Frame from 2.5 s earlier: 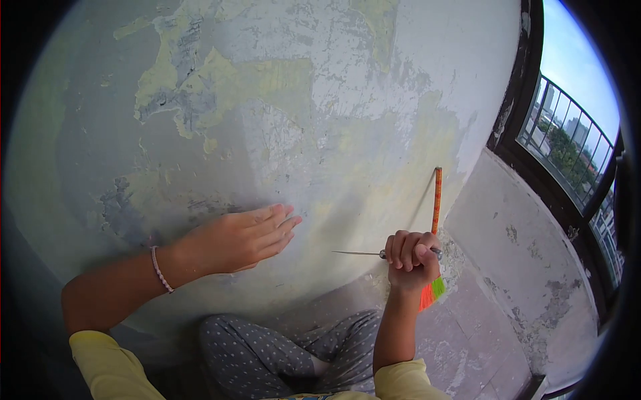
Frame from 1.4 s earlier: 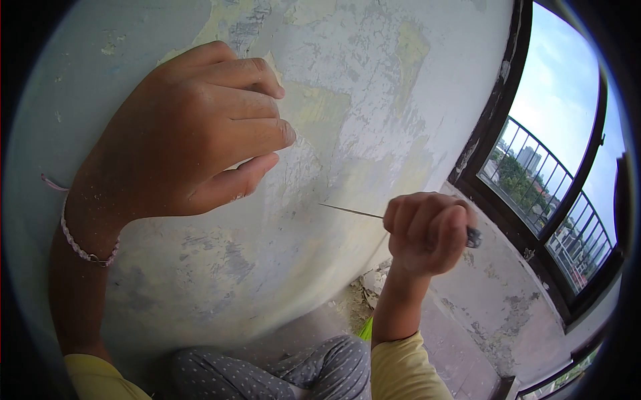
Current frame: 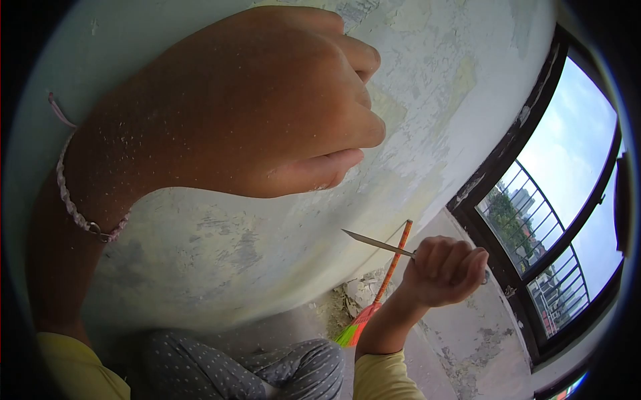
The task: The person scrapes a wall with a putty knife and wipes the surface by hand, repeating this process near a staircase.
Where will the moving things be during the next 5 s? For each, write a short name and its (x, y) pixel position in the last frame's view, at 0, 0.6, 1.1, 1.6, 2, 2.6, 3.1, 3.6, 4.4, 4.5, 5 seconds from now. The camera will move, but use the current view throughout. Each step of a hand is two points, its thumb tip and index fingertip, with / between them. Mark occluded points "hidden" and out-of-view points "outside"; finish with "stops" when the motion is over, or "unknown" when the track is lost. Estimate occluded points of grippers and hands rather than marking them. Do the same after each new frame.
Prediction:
putty knife with black handle: (413, 255) (379, 253) (353, 257) (351, 296) (312, 345) (314, 343) (312, 343) (304, 339) (424, 225) (425, 225) (431, 236)
left hand: (336, 149)/(358, 136) (335, 151)/(356, 137) (334, 149)/(357, 138) (346, 135)/(421, 72) (322, 173)/(383, 111) (263, 286)/(307, 266) (307, 244)/(354, 203) (326, 189)/(386, 125) (237, 255)/(275, 220) (233, 257)/(270, 222) (230, 254)/(265, 223)
right hand: (480, 251)/(452, 274) (446, 260)/(423, 279) (401, 246)/(390, 266) (388, 286)/(380, 303) (338, 324)/(335, 333) (331, 321)/(329, 327) (328, 321)/(326, 327) (321, 322)/(317, 321) (501, 229)/(472, 246) (484, 208)/(450, 231) (495, 236)/(463, 256)

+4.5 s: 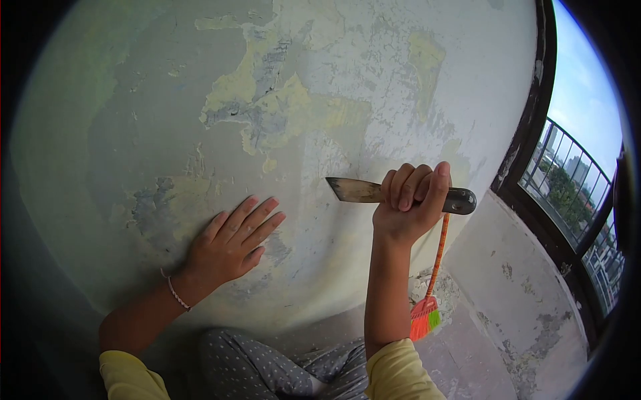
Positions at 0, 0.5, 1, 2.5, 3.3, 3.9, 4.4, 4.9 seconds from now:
putty knife with black handle: (397, 195) (418, 208) (430, 209) (292, 333) (245, 341) (262, 362) (278, 359) (342, 327)
left hand: (259, 245)/(280, 214) (256, 243)/(277, 216) (256, 243)/(276, 216) (196, 298)/(201, 282) (152, 314)/(147, 305) (154, 313)/(146, 304) (152, 312)/(149, 303) (193, 243)/(197, 205)
right hand: (454, 167)/(428, 198) (488, 196)/(455, 222) (480, 195)/(451, 221) (282, 310)/(298, 323) (232, 337)/(242, 334) (250, 330)/(260, 331) (275, 324)/(285, 340) (357, 302)/(355, 322)

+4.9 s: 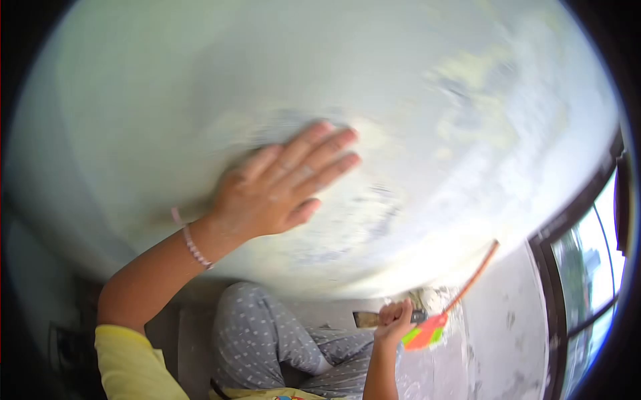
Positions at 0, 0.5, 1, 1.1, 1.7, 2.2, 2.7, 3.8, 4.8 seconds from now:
putty knife with black handle: (387, 318) (441, 316) (460, 323) (474, 322) (446, 246) (444, 248) (443, 277) (450, 257) (445, 231)
left hand: (317, 197)/(349, 160) (387, 184)/(421, 141) (364, 245)/(384, 218) (359, 262)/(378, 242) (352, 292)/(373, 273) (352, 290)/(372, 274) stops
right hand: (410, 299)/(401, 317) (456, 304)/(436, 317) (468, 296)/(469, 313) (492, 297)/(484, 317) (438, 254)/(447, 274) (438, 259)/(445, 283) (436, 294)/(443, 312) (459, 266)/(461, 279) (461, 229)/(461, 245)

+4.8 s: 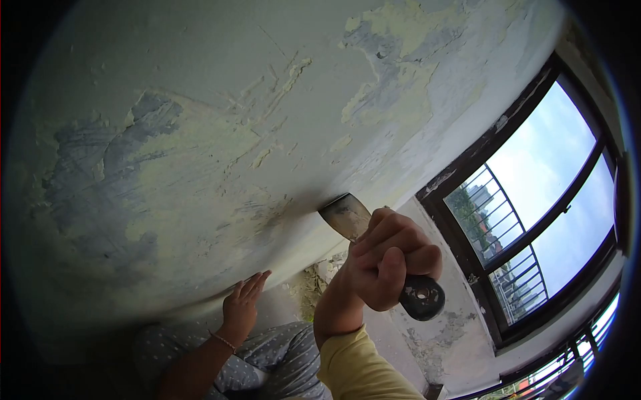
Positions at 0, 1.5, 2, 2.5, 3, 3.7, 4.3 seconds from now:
putty knife with black handle: (377, 250) (423, 286) (390, 242) (375, 241) (390, 243) (396, 246) (403, 241)
right hand: (401, 247)/(401, 263) (460, 293)/(449, 302) (444, 268)/(435, 278) (413, 239)/(407, 255) (431, 246)/(422, 262) (455, 267)/(442, 278) (445, 242)/(434, 261)

